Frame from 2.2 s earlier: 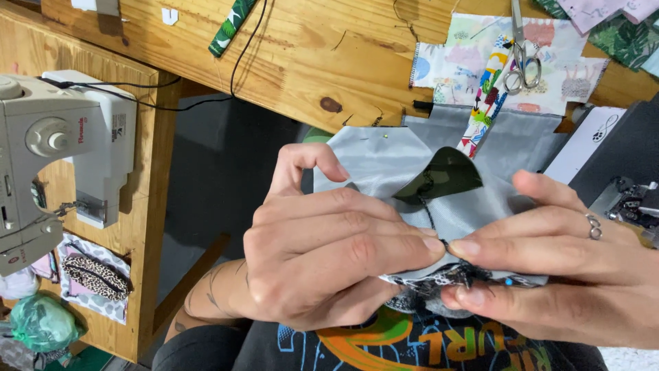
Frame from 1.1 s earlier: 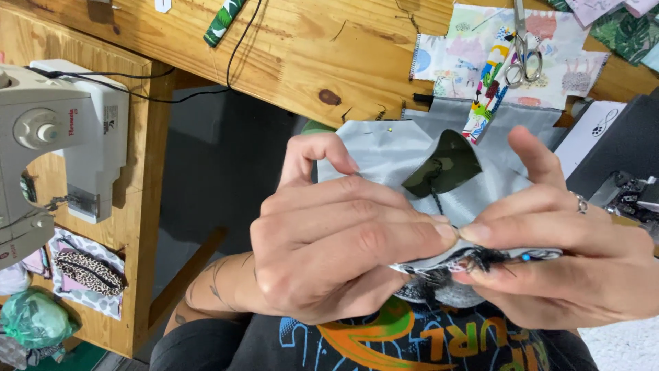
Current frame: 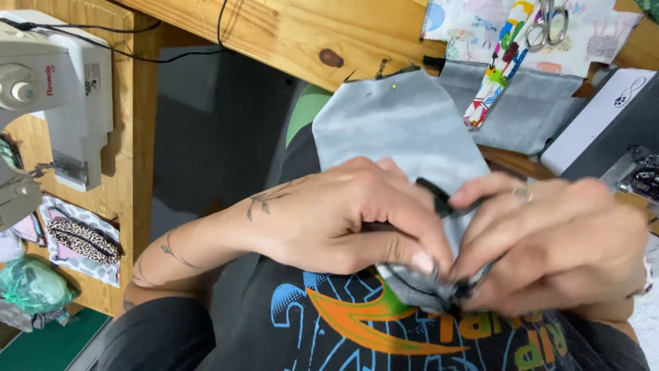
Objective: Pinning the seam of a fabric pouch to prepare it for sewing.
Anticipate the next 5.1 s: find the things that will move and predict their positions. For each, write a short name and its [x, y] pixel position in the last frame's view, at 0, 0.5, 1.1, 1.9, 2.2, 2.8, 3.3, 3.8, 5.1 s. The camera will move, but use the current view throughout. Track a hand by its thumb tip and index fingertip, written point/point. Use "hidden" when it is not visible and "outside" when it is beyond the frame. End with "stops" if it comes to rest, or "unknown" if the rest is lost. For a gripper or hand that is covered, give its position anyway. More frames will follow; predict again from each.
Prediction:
grey fabric pouch with camouflage lining: [417, 170] [424, 182] [486, 165] [458, 166] [479, 157] [484, 140] [449, 133] [336, 164] [230, 114]
left hand: [435, 268]/[446, 274] [436, 285]/[450, 282] [458, 247]/[479, 247] [469, 281]/[495, 184] [485, 207]/[489, 179] [474, 185]/[483, 160] [432, 171]/[424, 151] [288, 231]/[319, 188] [107, 137]/[73, 113]
right hand: [483, 310]/[480, 301] [463, 310]/[471, 312] [519, 285]/[505, 276] [486, 242]/[572, 214] [484, 198]/[569, 145] [483, 171]/[541, 138] [458, 157]/[499, 145] [388, 239]/[397, 130] [345, 139]/[364, 123]

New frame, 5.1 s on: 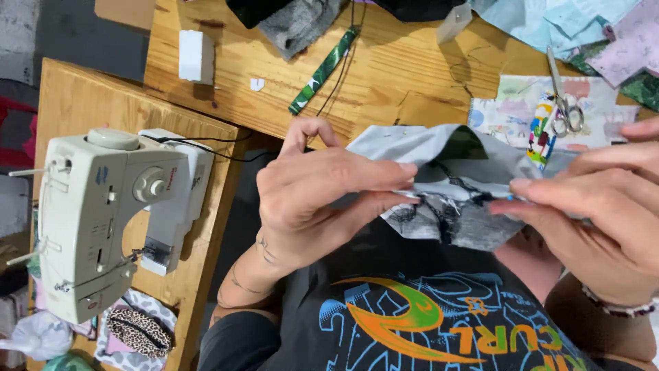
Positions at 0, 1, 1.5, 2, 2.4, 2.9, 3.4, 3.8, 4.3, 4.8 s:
grey fabric pouch with camouflage lining: [443, 180] [512, 187] [513, 190] [505, 168] [514, 180] [497, 183] [478, 162] [495, 173] [498, 183] [480, 168]
left hand: [407, 193]/[405, 179] [503, 212]/[514, 194] [505, 225]/[527, 211] [521, 196]/[549, 214] [484, 209]/[509, 202] [475, 213]/[480, 201] [456, 187]/[479, 188] [492, 193]/[503, 182] [448, 179]/[484, 197] [454, 185]/[466, 202]
right hand: [492, 196]/[518, 182] [505, 217]/[551, 189] [549, 239]/[562, 218] [539, 258]/[559, 249] outside [461, 124]/[461, 123] [510, 107]/[508, 102] [521, 214]/[519, 196] [533, 247]/[537, 215] [561, 274]/[540, 220]

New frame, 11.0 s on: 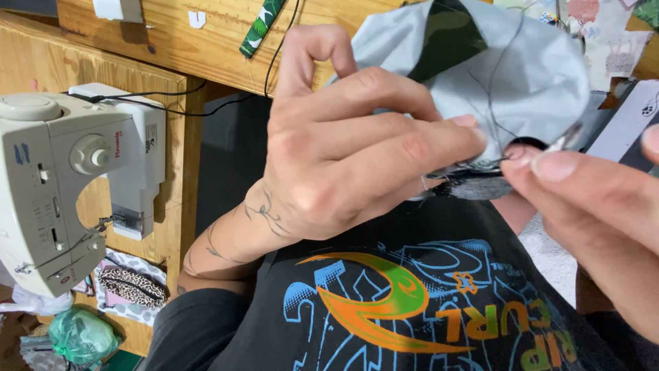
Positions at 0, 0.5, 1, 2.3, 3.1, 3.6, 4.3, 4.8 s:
grey fabric pouch with camouflage lining: [468, 98] [477, 124] [470, 140] [534, 112] [449, 100] [413, 117] [331, 98] [315, 162]
left hand: [442, 144]/[478, 126] [436, 190]/[485, 165] [412, 197]/[468, 181] [559, 139]/[590, 161] [479, 109]/[480, 62] [416, 101]/[409, 81] [326, 89]/[314, 66] [282, 192]/[301, 179]

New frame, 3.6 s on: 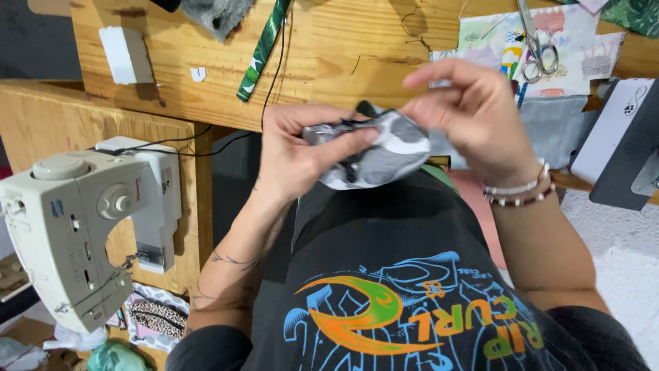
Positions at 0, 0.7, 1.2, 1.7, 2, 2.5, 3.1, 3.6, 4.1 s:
grey fabric pouch with camouflage lining: [376, 147] [300, 140] [282, 200] [277, 208] [275, 198] [266, 202] [281, 228] [282, 235] [293, 238]
left hand: [372, 136]/[364, 119] [296, 133]/[283, 116] [249, 231]/[266, 217] [233, 237]/[250, 221] [225, 232]/[246, 211] [187, 247]/[252, 232] [280, 278]/[283, 248] [265, 290]/[281, 291] [284, 299]/[296, 306]
right hand: [419, 106]/[419, 79] [422, 88]/[424, 82] [343, 252]/[350, 254] [348, 252]/[331, 247] [321, 230]/[326, 248] [330, 257]/[333, 245] [309, 270]/[331, 262] [293, 309]/[313, 303] [293, 327]/[313, 313]

